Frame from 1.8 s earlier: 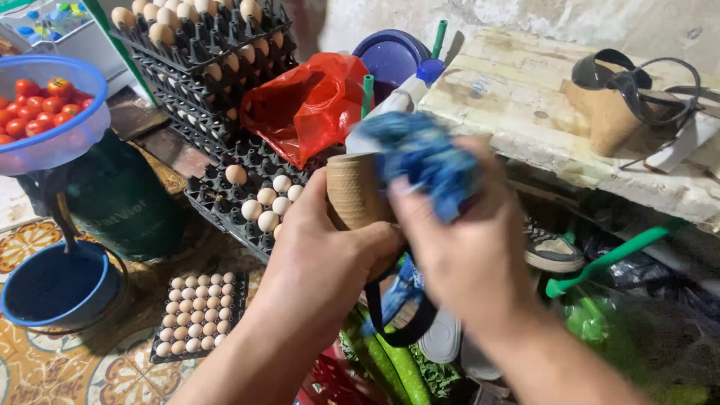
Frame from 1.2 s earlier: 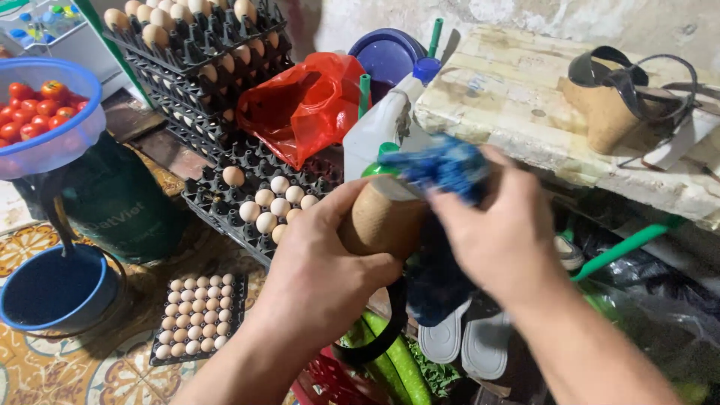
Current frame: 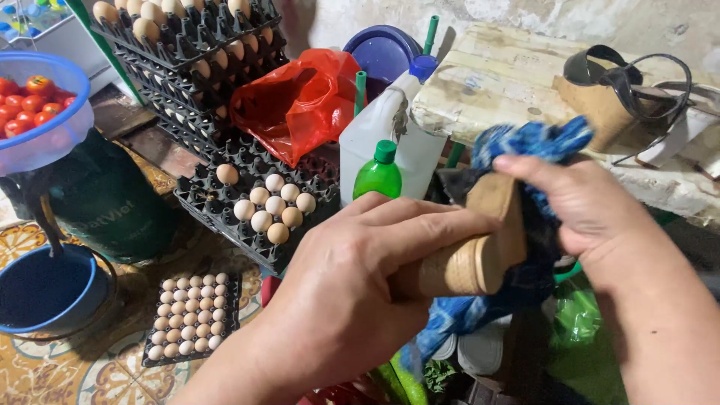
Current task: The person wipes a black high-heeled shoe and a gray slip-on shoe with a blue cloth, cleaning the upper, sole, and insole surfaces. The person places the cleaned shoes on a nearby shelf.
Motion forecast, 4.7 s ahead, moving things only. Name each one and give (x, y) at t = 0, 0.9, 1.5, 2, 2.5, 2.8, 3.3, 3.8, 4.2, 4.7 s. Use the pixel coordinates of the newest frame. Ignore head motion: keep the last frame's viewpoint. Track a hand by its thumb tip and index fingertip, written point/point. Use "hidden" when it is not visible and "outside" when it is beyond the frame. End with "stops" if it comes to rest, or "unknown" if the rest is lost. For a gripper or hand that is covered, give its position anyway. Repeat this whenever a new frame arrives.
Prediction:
black wedge-heel sandal: (478, 236) (428, 212) (433, 192) (402, 183) (386, 194) (391, 199) (379, 208) (358, 221) (351, 213) (387, 200)
blue patterned cloth: (534, 191) (572, 152) (588, 132) (489, 219) (467, 228) (475, 242) (457, 258) (415, 252) (419, 249) (507, 242)
left hand: (419, 299)/(488, 229) (369, 214)/(369, 199) (398, 246)/(380, 134) (404, 236)/(381, 135) (400, 243)/(382, 146) (403, 240)/(279, 106) (410, 250)/(378, 172) (391, 262)/(377, 183) (369, 259)/(360, 169) (382, 242)/(380, 142)
right hand: (504, 167)/(504, 166) (549, 128)/(561, 126) (542, 144)/(560, 120) (486, 175)/(487, 134) (456, 197)/(461, 192) (463, 223)/(472, 152) (429, 246)/(403, 186) (402, 279)/(391, 226) (409, 272)/(411, 237) (495, 183)/(501, 185)

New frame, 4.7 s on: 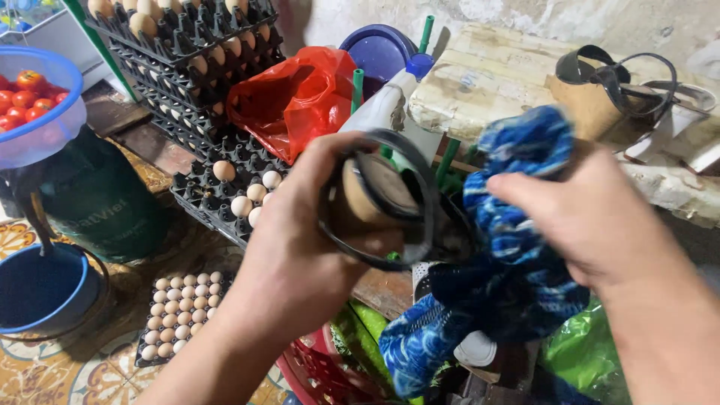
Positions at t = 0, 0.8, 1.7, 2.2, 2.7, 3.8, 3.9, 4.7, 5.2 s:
black wedge-heel sandal: (388, 202) (387, 233) (408, 227) (377, 218) (417, 226) (416, 290) (412, 289) (408, 289) (400, 278)
blue patterned cloth: (506, 242) (476, 249) (463, 281) (504, 261) (503, 246) (435, 228) (427, 221) (422, 232) (458, 285)
left hand: (383, 244)/(380, 145) (400, 248)/(374, 168) (439, 271)/(435, 164) (377, 249)/(374, 165) (426, 262)/(409, 154) (408, 205)/(375, 199) (405, 212)/(388, 191) (384, 221)/(373, 180) (374, 222)/(357, 179)
right hand: (493, 184)/(499, 185) (454, 231)/(448, 223) (427, 224)/(415, 219) (477, 221)/(493, 225) (496, 212)/(480, 207) (423, 225)/(430, 186) (426, 223)/(422, 200) (448, 251)/(412, 222) (454, 267)/(433, 258)

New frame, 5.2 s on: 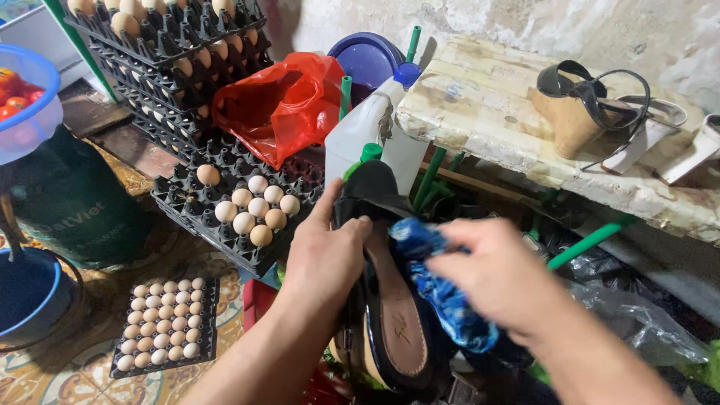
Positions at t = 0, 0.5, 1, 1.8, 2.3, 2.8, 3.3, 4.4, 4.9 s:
black wedge-heel sandal: (385, 281) (375, 264) (375, 300) (389, 296) (381, 284) (378, 275) (364, 262) (372, 260) (369, 274)
blue patterned cloth: (441, 287) (496, 230) (442, 247) (453, 227) (474, 212) (504, 210) (500, 251) (395, 226) (394, 237)
left hand: (360, 225)/(342, 183) (368, 216)/(360, 157) (383, 251)/(392, 178) (395, 241)/(399, 187) (378, 228)/(393, 198) (378, 218)/(398, 192) (377, 195)/(390, 174) (341, 178)/(316, 173) (345, 216)/(341, 188)
right hand: (437, 269)/(417, 261) (517, 191)/(528, 211) (439, 197)/(425, 180) (452, 196)/(442, 161) (465, 165)/(462, 162) (504, 156)/(504, 180) (489, 183)/(480, 192) (365, 244)/(356, 227) (383, 275)/(365, 227)

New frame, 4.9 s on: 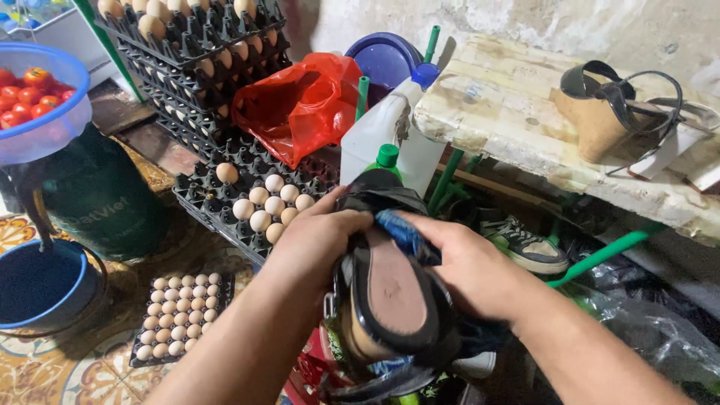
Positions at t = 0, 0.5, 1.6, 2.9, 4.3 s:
black wedge-heel sandal: (385, 276) (380, 264) (323, 257) (322, 270) (331, 241)
blue patterned cloth: (411, 239) (398, 219) (385, 256) (352, 249) (389, 220)
left hand: (361, 216)/(357, 188) (349, 187)/(352, 190) (286, 176)/(290, 166) (271, 197)/(269, 189) (312, 204)/(308, 209)
right hand: (399, 277)/(381, 227) (393, 201)/(375, 208) (390, 284)/(311, 219) (329, 290)/(278, 245) (379, 161)/(372, 163)

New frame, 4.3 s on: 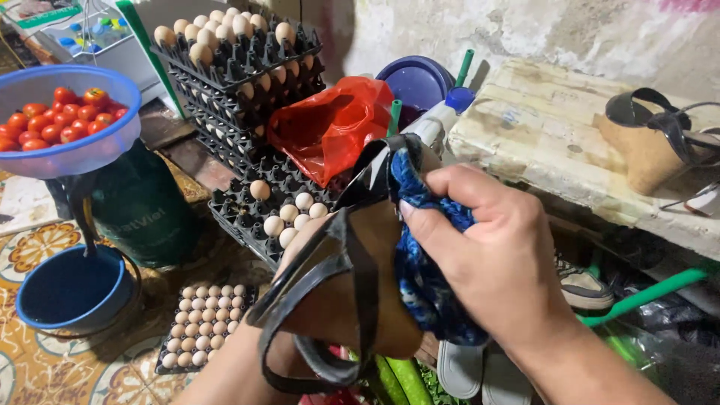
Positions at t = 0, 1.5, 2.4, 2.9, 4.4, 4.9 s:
black wedge-heel sandal: (360, 264) (411, 286) (432, 244) (466, 245) (425, 225) (440, 221)
blue patterned cloth: (430, 256) (540, 255) (470, 290) (541, 261) (540, 253) (535, 262)
left hand: (343, 227)/(338, 230) (425, 262)/(420, 252) (415, 261)/(415, 223) (442, 264)/(442, 230) (393, 169)/(422, 183) (411, 167)/(424, 160)
right hand: (421, 197)/(415, 199) (502, 161)/(480, 149) (455, 196)/(442, 175) (525, 171)/(518, 145) (551, 170)/(518, 175) (516, 184)/(506, 192)

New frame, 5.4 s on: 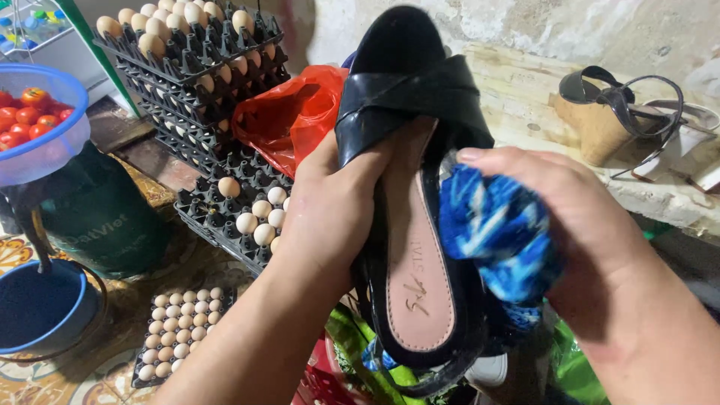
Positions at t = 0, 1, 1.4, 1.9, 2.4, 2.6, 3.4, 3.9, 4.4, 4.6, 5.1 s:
black wedge-heel sandal: (411, 191) (401, 214) (400, 219) (402, 228) (408, 256) (410, 259) (405, 240) (409, 235) (418, 164) (425, 164) (411, 244)
blue patterned cloth: (501, 236) (474, 269) (468, 274) (463, 267) (488, 271) (488, 272) (476, 268) (480, 269) (470, 277) (459, 277) (464, 193)
left hand: (381, 147)/(389, 138) (391, 187)/(407, 193) (390, 197)/(405, 203) (389, 201)/(407, 207) (396, 208)/(411, 216) (397, 204)/(410, 215) (394, 189)/(404, 186) (406, 195)/(421, 196) (425, 211)/(415, 187) (427, 211)/(416, 185) (385, 196)/(398, 172)
right hand: (479, 162)/(466, 173) (454, 202)/(433, 181) (450, 204)/(433, 183) (445, 206)/(423, 189) (456, 221)/(431, 206) (458, 223)/(429, 207) (457, 218)/(427, 201) (439, 202)/(440, 209) (443, 198)/(424, 194) (437, 188)/(421, 186) (505, 129)/(486, 123)

